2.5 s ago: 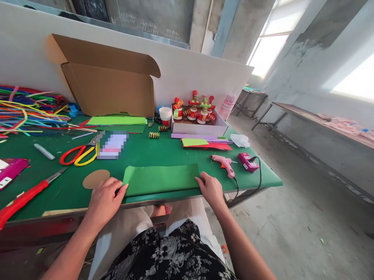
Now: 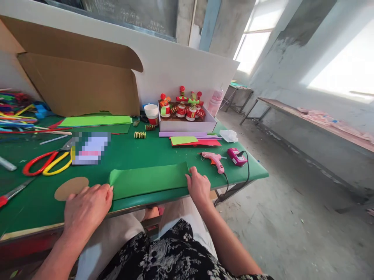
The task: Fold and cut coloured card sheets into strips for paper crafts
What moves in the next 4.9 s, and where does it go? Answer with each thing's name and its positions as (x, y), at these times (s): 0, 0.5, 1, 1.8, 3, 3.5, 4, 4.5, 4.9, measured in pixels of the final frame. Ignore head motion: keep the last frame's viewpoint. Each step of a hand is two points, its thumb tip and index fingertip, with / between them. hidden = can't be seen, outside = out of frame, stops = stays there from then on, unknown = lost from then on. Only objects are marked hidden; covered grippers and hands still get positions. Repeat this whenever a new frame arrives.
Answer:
right hand: (188, 175)/(189, 174) (188, 175)/(184, 172) (189, 175)/(184, 172) (191, 175)/(187, 172) (173, 205)/(176, 184) (176, 206)/(172, 188) (176, 200)/(173, 186) (175, 201)/(172, 187) (187, 160)/(183, 153)

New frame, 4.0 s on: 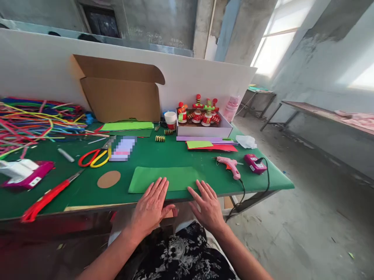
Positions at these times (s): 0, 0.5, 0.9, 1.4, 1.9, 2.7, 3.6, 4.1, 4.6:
large green card sheet: (164, 180) (166, 180) (170, 179) (167, 174) (167, 174) (167, 174) (165, 174) (165, 197) (174, 193)
small lime-green card piece: (199, 145) (199, 145) (199, 145) (199, 145) (198, 137) (197, 144) stops
left hand: (172, 206)/(170, 181) (139, 212)/(135, 186) (152, 194)/(157, 177) (163, 190)/(164, 179) (162, 190)/(164, 179) (161, 185)/(163, 172) (135, 164)/(141, 159) (143, 247)/(158, 247) (163, 246)/(178, 242)
right hand: (190, 201)/(187, 188) (189, 202)/(186, 188) (201, 163)/(197, 157) (212, 147)/(203, 140) (207, 139)/(208, 143) (200, 140)/(201, 139) (195, 192)/(191, 194) (191, 205)/(180, 213) (183, 185)/(167, 187)

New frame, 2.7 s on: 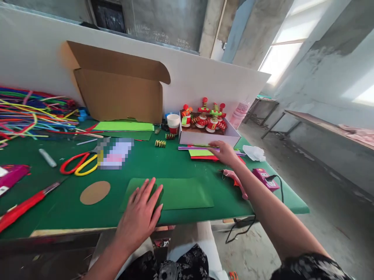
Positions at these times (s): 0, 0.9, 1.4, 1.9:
large green card sheet: (169, 194) (165, 195) (164, 231) (178, 238)
left hand: (158, 203)/(162, 186) (129, 176)/(136, 169) outside outside
right hand: (205, 149)/(206, 148) (199, 218)/(194, 219) (195, 240)/(179, 244) (189, 220)/(167, 214)

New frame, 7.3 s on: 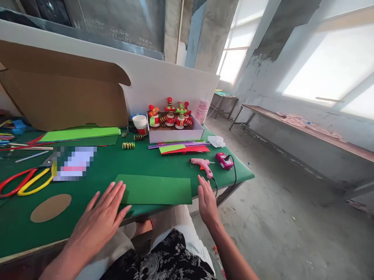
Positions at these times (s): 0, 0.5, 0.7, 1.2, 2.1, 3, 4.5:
large green card sheet: (152, 190) (146, 190) (147, 193) (140, 192) (135, 195) (142, 193) (142, 193)
left hand: (127, 207)/(127, 185) (150, 211)/(148, 189) (148, 207)/(148, 184) (118, 207)/(132, 196) (123, 216)/(132, 201) (143, 198)/(149, 182) (122, 204)/(121, 185)
right hand: (199, 186)/(194, 178) (178, 200)/(184, 208) (165, 214)/(170, 223) (177, 188)/(179, 188) (170, 170)/(172, 175) (138, 193)/(146, 176) (182, 177)/(181, 180)

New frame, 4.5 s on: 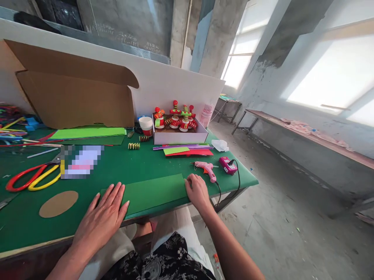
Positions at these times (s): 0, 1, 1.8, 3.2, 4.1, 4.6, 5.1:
large green card sheet: (145, 194) (146, 192) (149, 196) (149, 196) (138, 182) (135, 190) (137, 211)
left hand: (126, 205)/(125, 185) (126, 203)/(125, 186) (128, 207)/(129, 189) (123, 218)/(125, 196) (106, 202)/(108, 201) (106, 208)/(111, 207) unknown

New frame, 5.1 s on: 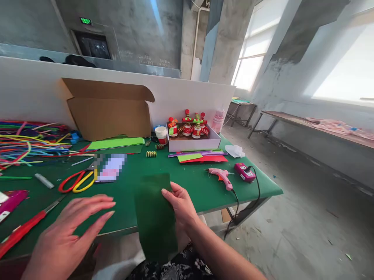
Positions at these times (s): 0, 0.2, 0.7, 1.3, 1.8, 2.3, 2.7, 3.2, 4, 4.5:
large green card sheet: (155, 215) (145, 219) (146, 232) (150, 235) (150, 235) (150, 237) (149, 237) (154, 227) (150, 249) (153, 262)
right hand: (161, 189)/(161, 190) (151, 196)/(148, 202) (154, 195)/(155, 203) (154, 199)/(159, 212) (154, 199)/(156, 213) (154, 201)/(162, 213) (155, 200)/(157, 214) (154, 201)/(163, 214) (147, 221)/(166, 227) (139, 249)/(161, 244)

